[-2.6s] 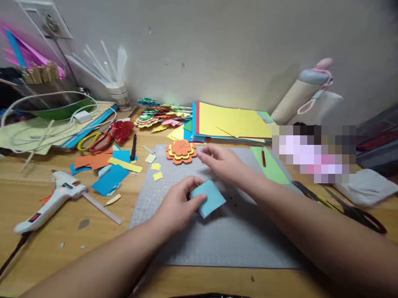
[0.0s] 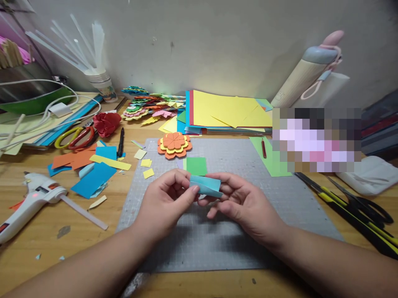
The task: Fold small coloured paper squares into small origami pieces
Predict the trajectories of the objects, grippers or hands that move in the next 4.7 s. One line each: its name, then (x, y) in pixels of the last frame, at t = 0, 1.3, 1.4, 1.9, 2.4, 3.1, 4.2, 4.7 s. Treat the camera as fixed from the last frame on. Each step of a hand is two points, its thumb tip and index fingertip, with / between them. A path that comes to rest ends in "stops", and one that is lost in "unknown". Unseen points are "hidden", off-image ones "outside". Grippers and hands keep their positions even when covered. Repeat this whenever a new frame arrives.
light blue paper square: (205, 185) (207, 194) (207, 194) (207, 194) (207, 198) (206, 197) (206, 194) (207, 198)
left hand: (200, 189)/(190, 194) (209, 193)/(202, 200) (210, 193)/(203, 200) (209, 194)/(203, 201) (208, 195)/(200, 202) (205, 202)/(195, 208) (206, 191)/(200, 203) (208, 198)/(201, 206)
right hand: (215, 202)/(207, 180) (207, 198)/(204, 202) (207, 197)/(204, 202) (207, 197)/(204, 202) (206, 198)/(206, 205) (208, 201)/(217, 208) (206, 196)/(206, 209) (203, 207)/(214, 215)

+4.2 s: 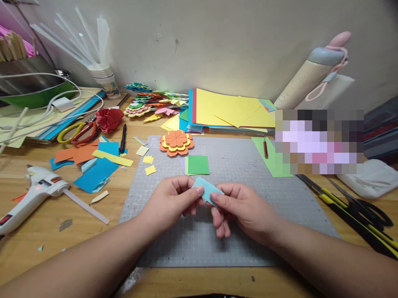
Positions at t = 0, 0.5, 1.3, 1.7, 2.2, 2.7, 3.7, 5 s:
light blue paper square: (208, 191) (209, 196) (202, 196) (209, 201) (213, 204) stops
left hand: (208, 189)/(202, 201) (210, 195)/(203, 203) (204, 199)/(198, 206) (209, 194)/(199, 201) (197, 212)/(203, 214) (186, 227)/(206, 209) (189, 226)/(207, 209) (190, 223)/(207, 208)
right hand: (208, 193)/(208, 206) (205, 204)/(216, 212) (207, 195)/(219, 206) (208, 201)/(212, 209) (216, 201)/(222, 208) (214, 202)/(221, 208) (223, 193)/(213, 198) (250, 239)/(231, 230)

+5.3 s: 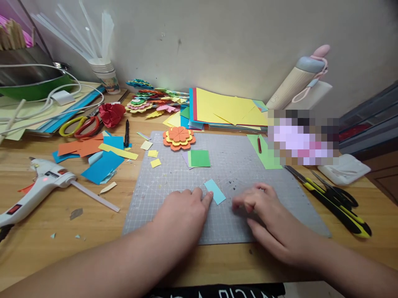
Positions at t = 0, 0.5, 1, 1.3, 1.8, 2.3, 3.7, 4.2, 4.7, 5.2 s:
left hand: (194, 209)/(209, 196) (195, 208)/(208, 198) (195, 209)/(208, 199) (199, 208)/(208, 201) (218, 197)/(215, 207) (218, 189)/(218, 195) (206, 190)/(212, 181) (204, 191)/(207, 188) (208, 195)/(209, 196) (204, 200)/(200, 206)
right hand: (252, 220)/(242, 216) (217, 182)/(223, 184) (215, 178)/(219, 177) (212, 173)/(219, 176) (219, 187)/(229, 208) (220, 185)/(228, 209) (216, 199)/(218, 193) (218, 195)/(217, 189) (217, 191)/(213, 188) (217, 201)/(218, 206)

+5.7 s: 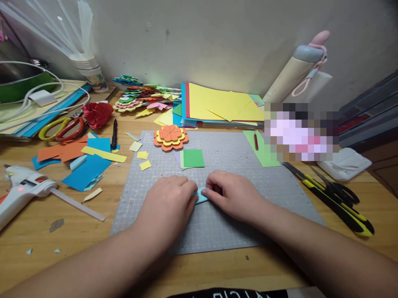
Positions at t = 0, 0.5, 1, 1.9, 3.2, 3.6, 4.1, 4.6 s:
left hand: (194, 196)/(192, 198) (191, 216)/(197, 204) (189, 214)/(197, 204) (182, 214)/(195, 197) (184, 209)/(198, 195) (185, 208)/(198, 196) (183, 207)/(195, 200) (181, 208)/(198, 196)
right hand: (205, 191)/(211, 193) (208, 189)/(211, 194) (207, 188)/(210, 193) (206, 198)/(210, 208) (215, 231)/(212, 227) (208, 241)/(203, 236) (215, 227)/(216, 225) (235, 216)/(237, 220)

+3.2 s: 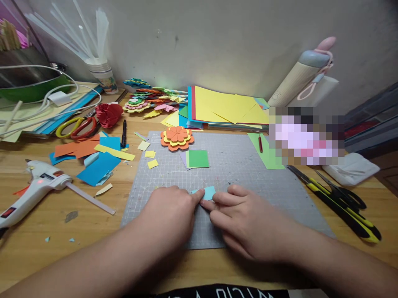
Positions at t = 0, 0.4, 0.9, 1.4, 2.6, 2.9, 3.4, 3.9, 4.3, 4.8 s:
light blue paper square: (205, 194) (205, 192) (205, 193) (206, 194) (205, 195) (205, 195) (206, 194) (208, 193) (213, 196) (227, 150)
left hand: (189, 206)/(203, 194) (190, 205)/(202, 195) (188, 204)/(200, 199) (187, 205)/(203, 195) (185, 212)/(201, 208) (181, 213)/(185, 219) (201, 205)/(200, 195) (201, 204)/(202, 201) (204, 198)/(204, 206) (195, 177)/(200, 165)
right hand: (220, 227)/(216, 224) (213, 237)/(208, 232) (219, 224)/(220, 222) (239, 214)/(240, 218) (230, 214)/(231, 220) (229, 214)/(230, 221) (213, 200)/(211, 189) (215, 198)/(214, 200) (222, 195)/(216, 200) (232, 167)/(221, 153)

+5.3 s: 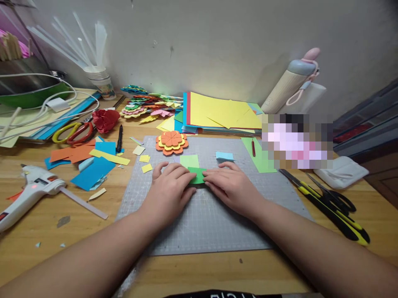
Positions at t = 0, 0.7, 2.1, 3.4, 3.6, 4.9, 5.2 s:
bright green paper square: (197, 175) (199, 203) (198, 202) (197, 202) (197, 202) (200, 204) (205, 204)
left hand: (194, 185)/(196, 179) (196, 201)/(192, 203) (184, 215)/(197, 204) (184, 215)/(198, 202) (186, 213)/(198, 204) (185, 207)/(202, 204) (198, 218)/(206, 211)
right hand: (209, 182)/(203, 182) (209, 199)/(211, 204) (208, 195)/(210, 202) (208, 195)/(209, 202) (209, 195)/(210, 200) (222, 218)/(208, 210) (221, 208)/(216, 212)

